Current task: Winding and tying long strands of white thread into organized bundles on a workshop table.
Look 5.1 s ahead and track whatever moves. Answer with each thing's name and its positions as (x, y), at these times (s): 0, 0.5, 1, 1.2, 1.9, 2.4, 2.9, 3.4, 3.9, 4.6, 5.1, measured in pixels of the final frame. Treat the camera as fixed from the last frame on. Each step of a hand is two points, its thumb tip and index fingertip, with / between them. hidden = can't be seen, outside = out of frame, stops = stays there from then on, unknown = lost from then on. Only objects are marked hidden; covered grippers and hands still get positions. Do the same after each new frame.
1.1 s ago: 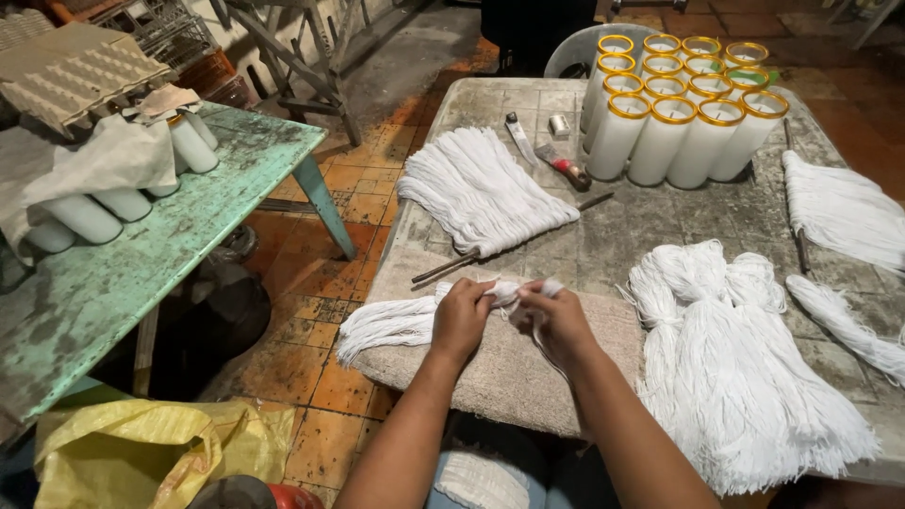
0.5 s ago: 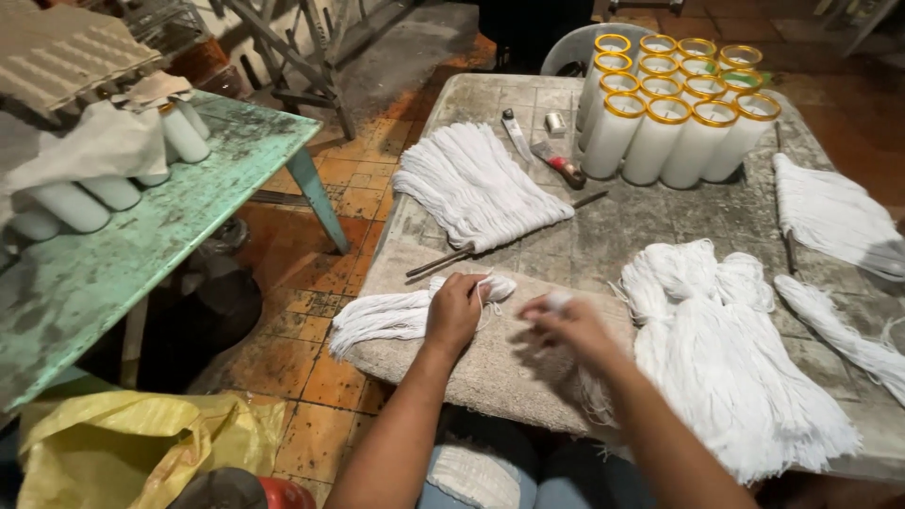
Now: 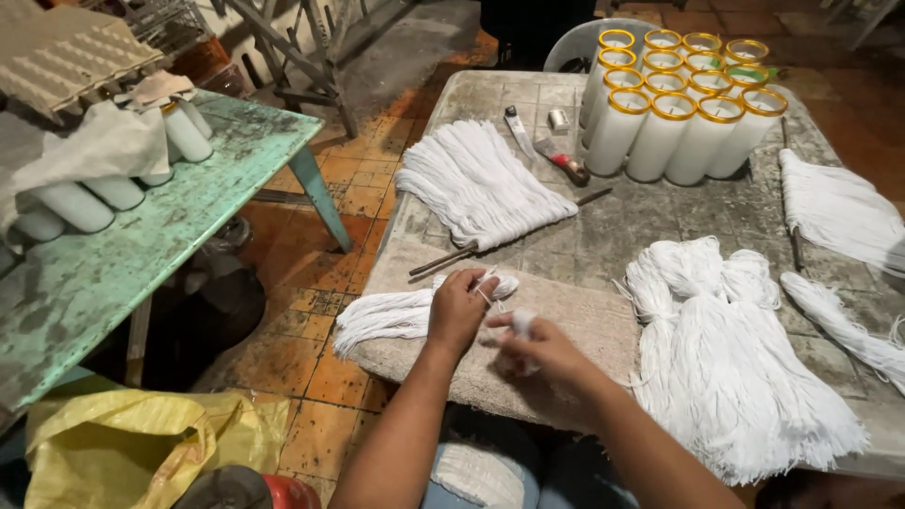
thin bunch of white thread strands: (526, 344) (753, 325) (757, 326) (646, 335) (674, 371) (670, 369) (676, 375) (672, 376) (683, 367) (600, 346) (561, 378)
left hand: (501, 283)/(489, 276) (495, 294)/(488, 282) (505, 291)/(503, 271) (578, 303)/(597, 283) (493, 329)/(485, 345) (496, 336)/(497, 335) (544, 359)/(540, 364) (456, 330)/(453, 333) (456, 337)/(452, 333) (554, 345)/(559, 336) (556, 354)/(552, 353)
right hand: (495, 340)/(494, 325) (800, 233)/(787, 244) (758, 320)/(729, 306) (615, 337)/(602, 302) (711, 295)/(709, 299) (731, 300)/(733, 306) (732, 307)/(733, 311) (692, 316)/(694, 325) (730, 305)/(727, 303) (557, 343)/(555, 336) (545, 354)/(536, 344)

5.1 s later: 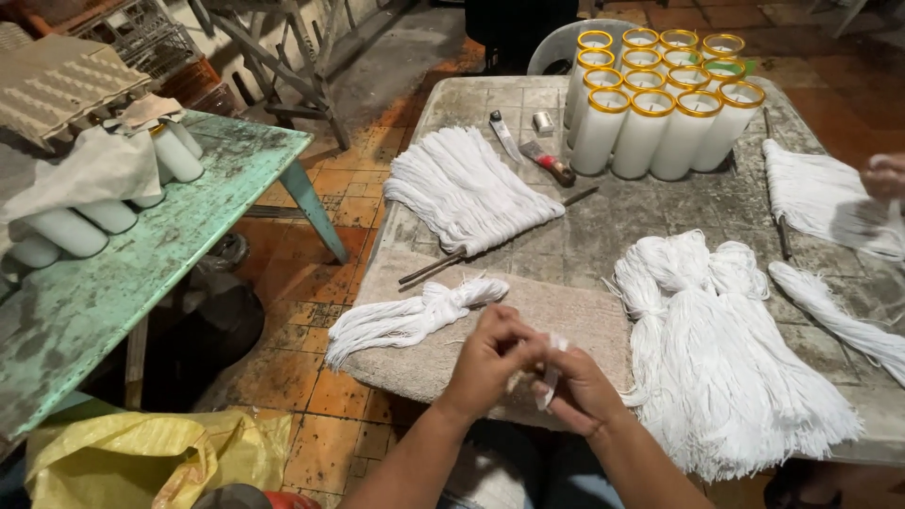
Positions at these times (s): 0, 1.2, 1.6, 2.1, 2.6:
thin bunch of white thread strands: (552, 375) (556, 360) (604, 326) (625, 302) (580, 320)
left hand: (544, 351)/(541, 350) (534, 329)/(535, 328) (541, 348)/(538, 355) (484, 279)/(477, 280) (468, 272)/(466, 281)
right hand: (535, 352)/(527, 342) (540, 378)/(531, 359) (660, 289)/(652, 239) (563, 252)/(568, 239) (503, 281)/(504, 277)

